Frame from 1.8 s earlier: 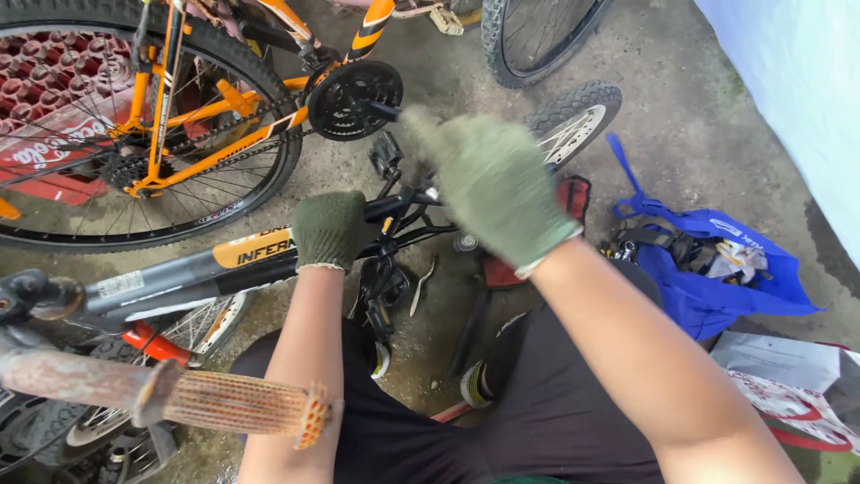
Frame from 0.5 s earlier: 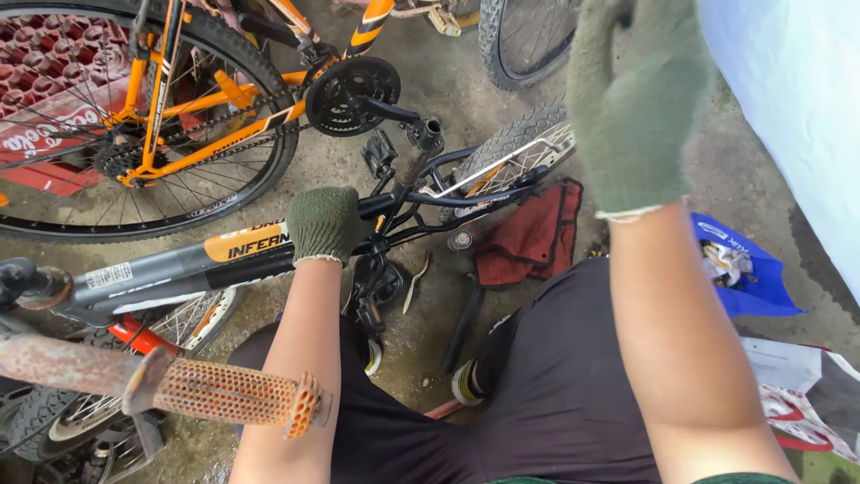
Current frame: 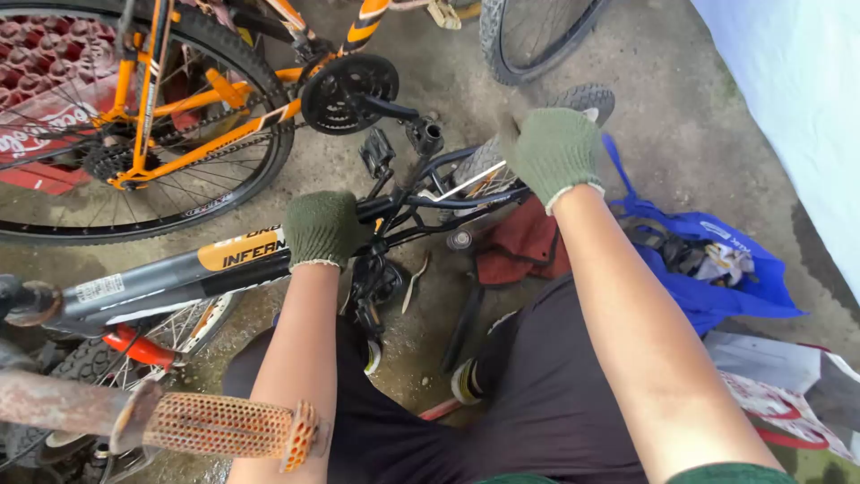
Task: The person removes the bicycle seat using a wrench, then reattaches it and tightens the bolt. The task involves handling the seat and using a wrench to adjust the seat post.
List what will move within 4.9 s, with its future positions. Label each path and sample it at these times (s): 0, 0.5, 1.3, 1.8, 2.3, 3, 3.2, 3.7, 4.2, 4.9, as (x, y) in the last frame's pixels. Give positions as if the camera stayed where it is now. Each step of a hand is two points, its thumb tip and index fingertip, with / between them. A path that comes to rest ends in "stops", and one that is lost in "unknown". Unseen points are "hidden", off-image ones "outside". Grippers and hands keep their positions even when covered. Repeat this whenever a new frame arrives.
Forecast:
small black kids' bicycle: (285, 253) (293, 262) (288, 265) (288, 255) (286, 249) (278, 211) (260, 206) (256, 194) (255, 187) (275, 185)
long silver socket wrench: (486, 173) (484, 201) (473, 212) (471, 210) (442, 196) (472, 179) (464, 171) (446, 203) (436, 192) (409, 206)
left hand: (353, 220)/(338, 220) (362, 231)/(347, 231) (361, 235)/(344, 234) (360, 231)/(343, 229) (360, 220)/(342, 218) (333, 178)/(323, 185) (325, 169)/(312, 170) (324, 161)/(306, 148) (345, 169)/(324, 143) (380, 51)/(366, 75)
right hand: (513, 116)/(531, 132) (518, 159)/(533, 176) (510, 184)/(508, 207) (503, 188)/(503, 197) (441, 200)/(437, 182) (469, 189)/(476, 186) (466, 193)/(475, 184) (442, 219)/(456, 221) (437, 216)/(447, 211) (413, 222)/(419, 207)

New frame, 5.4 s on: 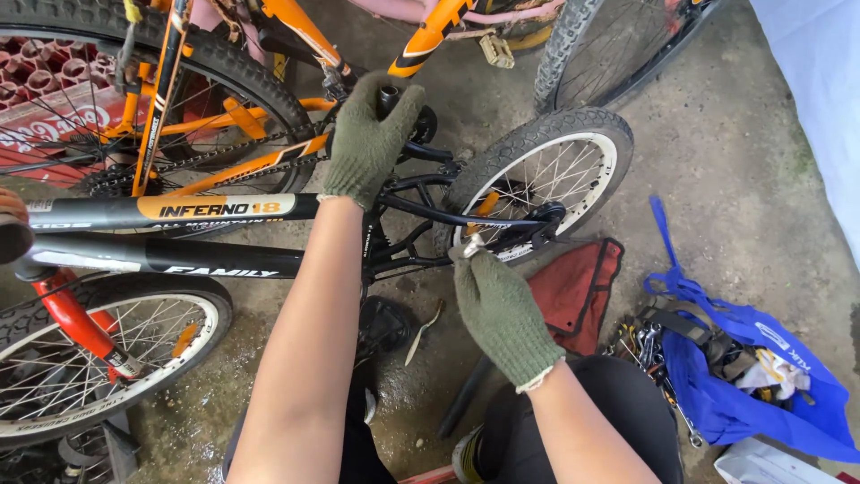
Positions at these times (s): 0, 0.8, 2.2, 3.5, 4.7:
small black kids' bicycle: (289, 231) (292, 232) (281, 235) (256, 258) (256, 258)
long silver socket wrench: (473, 247) (525, 256) (471, 267) (447, 362) (447, 362)
left hand: (417, 98)/(406, 89) (389, 184)/(363, 111) (396, 214)/(367, 152) (346, 347)/(343, 330) (406, 398)/(347, 284)
right hand: (460, 268)/(463, 262) (497, 273)/(499, 260) (452, 286)/(462, 280) (381, 337)/(394, 321) (420, 411)/(404, 339)

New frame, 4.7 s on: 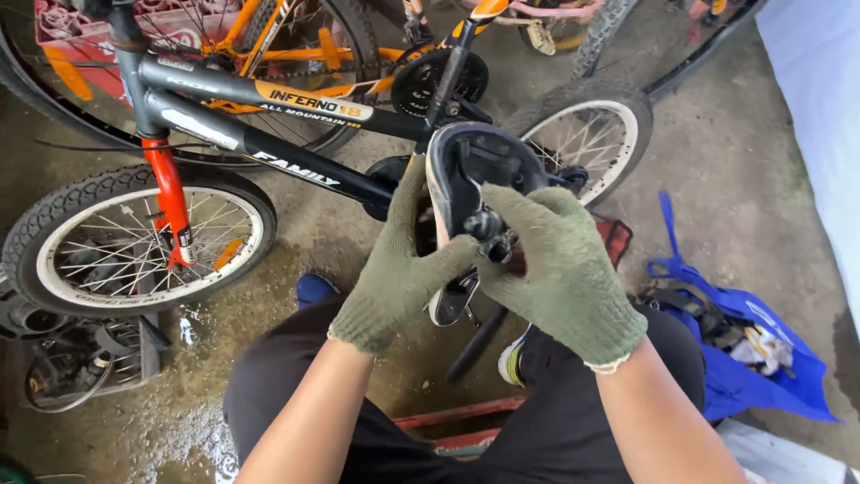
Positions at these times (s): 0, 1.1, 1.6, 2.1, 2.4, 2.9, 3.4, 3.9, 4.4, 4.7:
white and black bicycle saddle: (477, 202) (477, 196) (479, 169) (467, 151) (466, 147) (471, 175) (470, 172) (471, 174) (462, 147) (459, 165)
left hand: (479, 240)/(431, 156) (442, 184)/(457, 158) (459, 228)/(433, 131) (459, 239)/(431, 135) (455, 237)/(420, 136) (474, 229)/(430, 144) (473, 218)/(440, 142) (478, 217)/(440, 138) (454, 231)/(420, 132) (457, 215)/(412, 133)
right hand: (481, 266)/(484, 192) (504, 229)/(521, 194) (516, 211)/(530, 173) (503, 202)/(510, 157) (508, 206)/(512, 156) (512, 201)/(530, 159) (509, 199)/(532, 161) (492, 202)/(526, 157) (493, 195)/(503, 151) (490, 198)/(519, 142)

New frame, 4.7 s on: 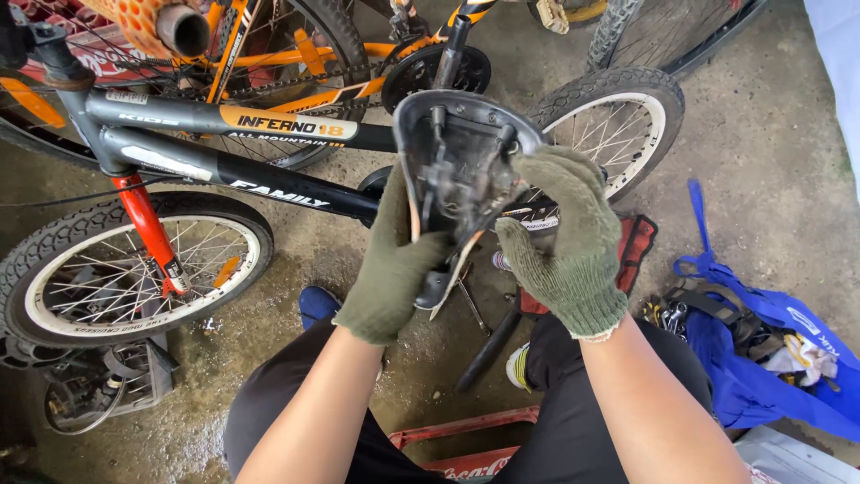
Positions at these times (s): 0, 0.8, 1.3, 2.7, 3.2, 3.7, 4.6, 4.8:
white and black bicycle saddle: (454, 186) (456, 180) (455, 169) (452, 170) (464, 186) (466, 189) (453, 158) (440, 158)
left hand: (455, 238)/(405, 149) (460, 238)/(413, 155) (446, 233)/(416, 151) (439, 244)/(416, 155) (460, 259)/(431, 171) (458, 266)/(440, 172) (378, 152)/(369, 135) (341, 145)/(338, 141)
right hand: (487, 224)/(518, 163) (494, 217)/(506, 181) (492, 220)/(497, 190) (474, 230)/(486, 175) (457, 194)/(482, 163) (453, 224)/(476, 169) (485, 221)/(510, 130) (550, 173)/(562, 125)

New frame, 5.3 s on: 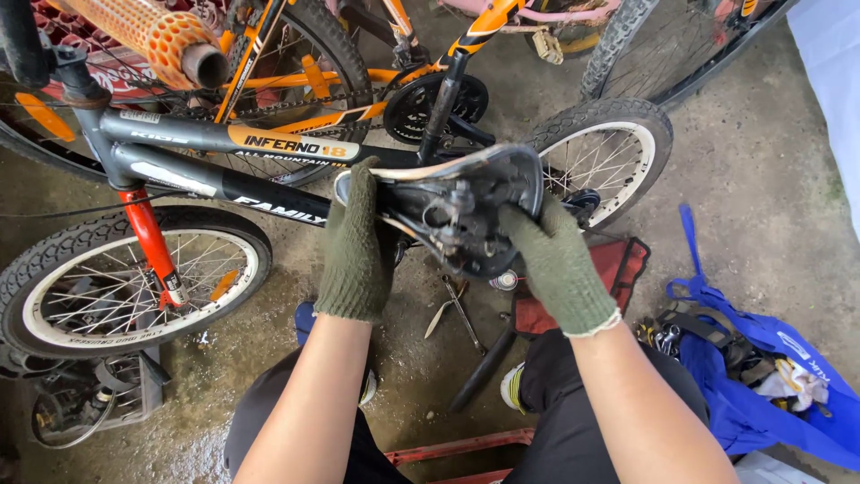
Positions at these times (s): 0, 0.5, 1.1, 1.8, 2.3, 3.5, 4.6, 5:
white and black bicycle saddle: (454, 204) (426, 218) (429, 258) (433, 283) (454, 249) (598, 206) (681, 281) (667, 296)
left hand: (376, 165)/(374, 159) (377, 174)/(379, 164) (415, 192)/(402, 189) (417, 225)/(408, 221) (420, 196)/(413, 193) (567, 176)/(566, 187) (701, 265)/(659, 259) (651, 308)/(665, 285)
right hand: (500, 214)/(503, 191) (483, 234)/(490, 209) (477, 250)/(458, 229) (480, 269)/(466, 250) (504, 248)/(503, 219) (683, 216)/(699, 176) (806, 415)/(824, 406) (693, 405)/(701, 401)

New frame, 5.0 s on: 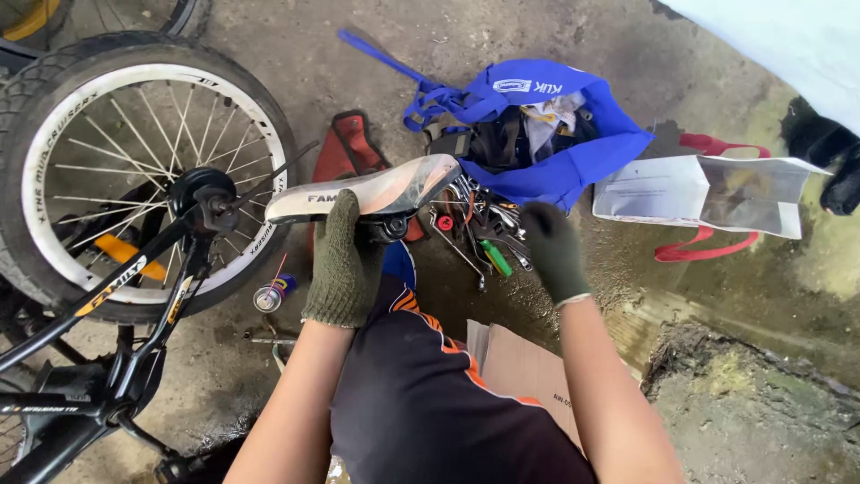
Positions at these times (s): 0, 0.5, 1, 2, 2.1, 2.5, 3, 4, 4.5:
white and black bicycle saddle: (374, 198) (367, 193) (348, 199) outside outside outside outside outside outside
silver double ring wrench: hidden hidden hidden (99, 450) outside outside outside outside outside
left hand: (373, 224)/(360, 191) (372, 237)/(345, 190) (312, 207)/(336, 195) outside outside outside outside outside outside
right hand: (520, 220)/(526, 207) (468, 244)/(470, 246) (471, 248)/(474, 252) (90, 449)/(75, 413) outside outside outside outside outside

